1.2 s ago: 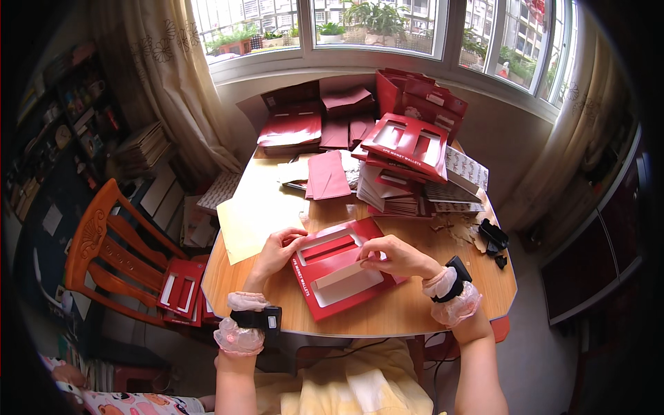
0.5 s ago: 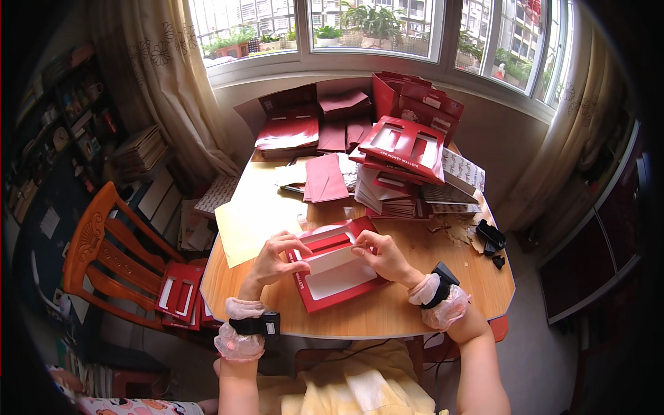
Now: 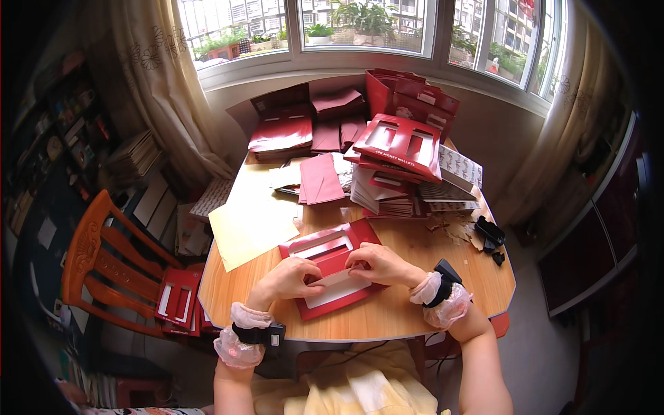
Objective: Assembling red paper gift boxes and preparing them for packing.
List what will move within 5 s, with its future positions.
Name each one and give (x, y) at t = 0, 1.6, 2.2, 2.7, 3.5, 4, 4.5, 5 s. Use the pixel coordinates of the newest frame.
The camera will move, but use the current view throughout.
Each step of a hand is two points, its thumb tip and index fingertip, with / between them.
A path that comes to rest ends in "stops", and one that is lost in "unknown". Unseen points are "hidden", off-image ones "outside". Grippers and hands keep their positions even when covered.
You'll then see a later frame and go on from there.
left hand: (321, 289)/(315, 281) (318, 286)/(336, 274) (330, 290)/(337, 271) (330, 287)/(319, 260) (317, 285)/(303, 277) (315, 276)/(303, 273) (329, 294)/(305, 276) (317, 276)/(307, 272)
right hand: (352, 273)/(352, 269) (352, 272)/(347, 267) (355, 280)/(345, 272) (349, 287)/(331, 283) (370, 269)/(358, 271) (354, 280)/(346, 266) (348, 283)/(339, 269) (358, 267)/(340, 267)

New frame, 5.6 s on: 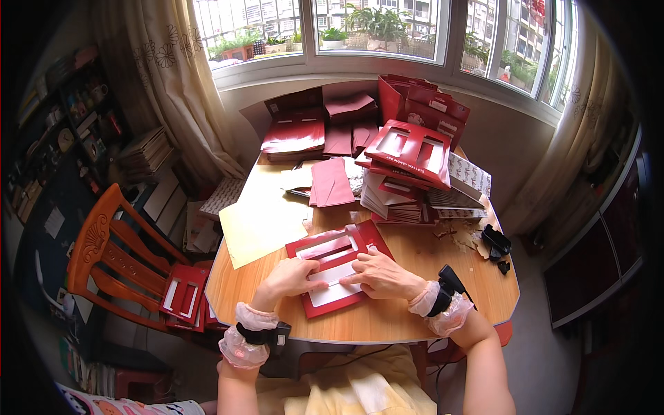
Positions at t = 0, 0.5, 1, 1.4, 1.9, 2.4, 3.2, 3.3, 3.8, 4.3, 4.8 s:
red windowed gift box: (340, 267) (339, 267) (339, 267) (338, 267) (338, 267) (338, 267) (337, 281) (345, 288) (350, 285) (338, 266) (334, 260)
left hand: (325, 285)/(312, 275) (324, 286)/(313, 273) (325, 282)/(318, 270) (324, 284)/(324, 276) (332, 294)/(335, 282) (331, 290)/(316, 276) (345, 257)/(348, 245) (352, 254)/(355, 240) (350, 257)/(347, 245) (316, 238)/(310, 236) (303, 242)/(301, 240)
right hand: (361, 282)/(344, 284) (369, 273)/(359, 274) (357, 268)/(353, 263) (360, 269)/(358, 266) (371, 279)/(352, 278) (374, 271)/(356, 274) (373, 273)/(370, 249) (377, 269)/(371, 249) (371, 256)/(365, 241) (377, 237)/(378, 222) (369, 244)/(369, 218)

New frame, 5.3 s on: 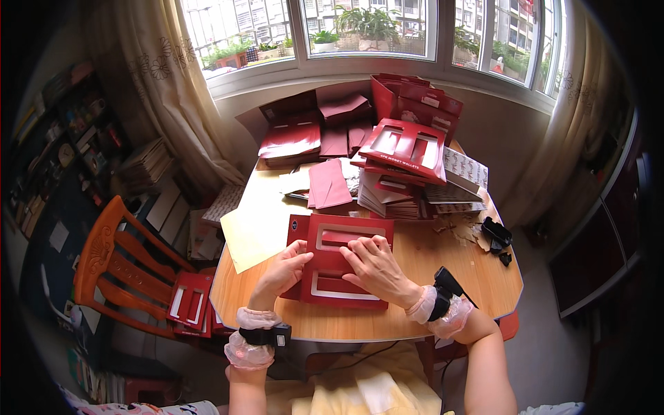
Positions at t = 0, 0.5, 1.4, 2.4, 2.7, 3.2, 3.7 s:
red windowed gift box: (340, 261) (341, 262) (345, 262) (347, 257) (351, 247) (365, 245) (344, 244)
left hand: (309, 251)/(311, 243) (308, 251)/(307, 241) (317, 256)/(316, 244) (287, 232)/(313, 234) (282, 231)/(311, 230) (322, 273)/(320, 257) (316, 265)/(309, 247)
right hand: (347, 277)/(344, 249) (350, 268)/(342, 248) (362, 274)/(352, 252) (372, 266)/(374, 260) (372, 268)/(374, 264) (375, 262)/(375, 263) (368, 268)/(363, 266)

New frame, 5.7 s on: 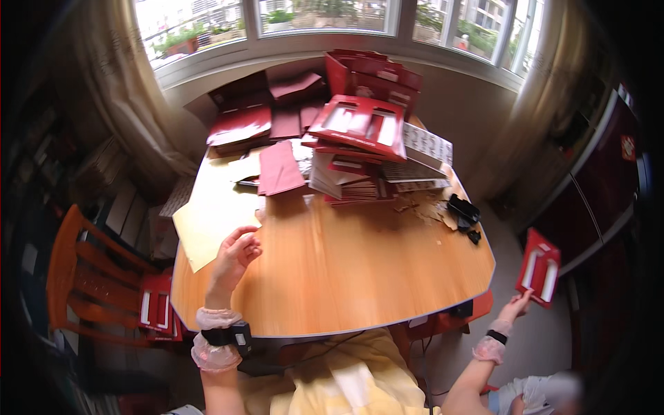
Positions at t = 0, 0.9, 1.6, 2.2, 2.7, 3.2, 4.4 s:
red windowed gift box: (539, 268) (562, 266) (487, 302) (486, 295) stops
left hand: (248, 235)/(254, 228) (252, 239)/(260, 233) (247, 239)/(255, 234) (248, 240)/(256, 234) (249, 241)/(257, 234) (216, 227)/(218, 218) (169, 322)/(173, 344)
right hand: (527, 287)/(520, 293) (550, 279)/(547, 281) (480, 311)/(478, 313) (473, 306)/(471, 314) (475, 305)/(475, 317) (563, 217)/(551, 235) (319, 262)/(334, 263)

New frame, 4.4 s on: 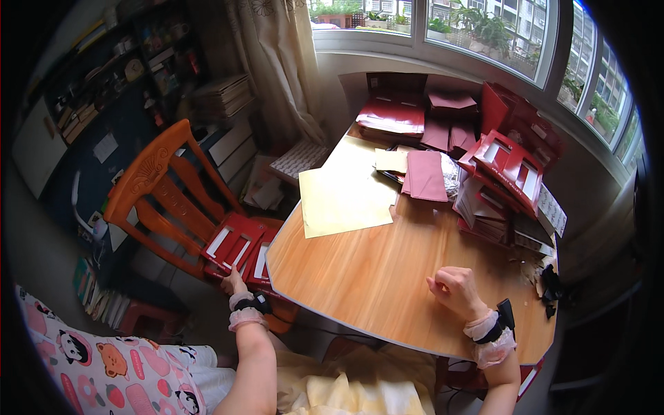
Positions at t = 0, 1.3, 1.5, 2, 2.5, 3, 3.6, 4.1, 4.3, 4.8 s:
red windowed gift box: (232, 244) (381, 244) (415, 255) (418, 266) (429, 260) (426, 264) (429, 256) (423, 253) stops
red windowed gift box: hidden (377, 306) (404, 317) (399, 321) (375, 283) (368, 274) (388, 302) stops
left hand: (234, 263)/(224, 283) (319, 270)/(321, 243) (366, 277)/(365, 251) (382, 212)/(383, 210) (383, 241)/(390, 224) (381, 229)/(382, 220) (390, 228)/(392, 208) (384, 223)/(385, 201) (386, 225)/(385, 204) (386, 229)/(387, 209)
right hand: (431, 280)/(444, 287) (467, 247)/(451, 232) (452, 260)/(455, 237) (461, 263)/(457, 250) (477, 257)/(470, 249) (473, 257)/(467, 248) (475, 255)/(472, 247) (477, 257)/(473, 259) (468, 264)/(471, 257) (470, 262)/(471, 261)

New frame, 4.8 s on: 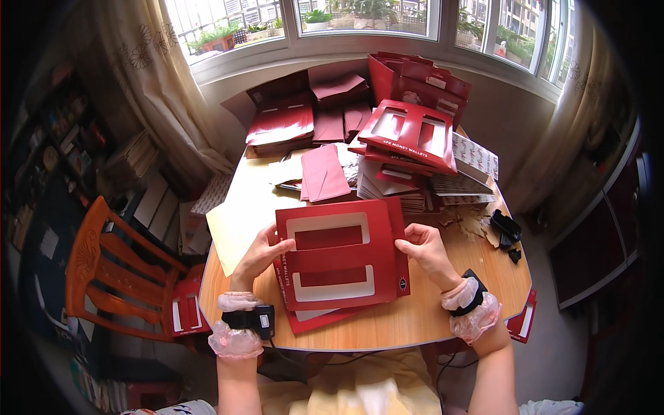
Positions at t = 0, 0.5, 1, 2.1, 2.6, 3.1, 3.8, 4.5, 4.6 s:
red windowed gift box: (339, 255) (344, 256) (338, 248) (360, 268) (388, 262) (385, 275) (386, 251) (381, 257) (379, 263)
yellow paper sheet: (237, 230) (237, 230) (237, 230) (237, 230) (237, 230) (252, 230) (254, 216) (255, 238) (255, 238)
left hand: (295, 241)/(293, 220) (307, 261)/(304, 232) (300, 254)/(298, 226) (314, 260)/(324, 231) (242, 219)/(236, 211) (236, 236)/(218, 239) (223, 224)/(219, 221) (236, 211)/(241, 194) (238, 222)/(270, 194)
right hand: (397, 243)/(399, 241) (397, 249)/(399, 241) (407, 228)/(398, 232) (367, 284)/(356, 256) (398, 270)/(395, 254) (384, 285)/(377, 276) (386, 260)/(407, 259) (397, 290)/(407, 278) (441, 305)/(439, 297)

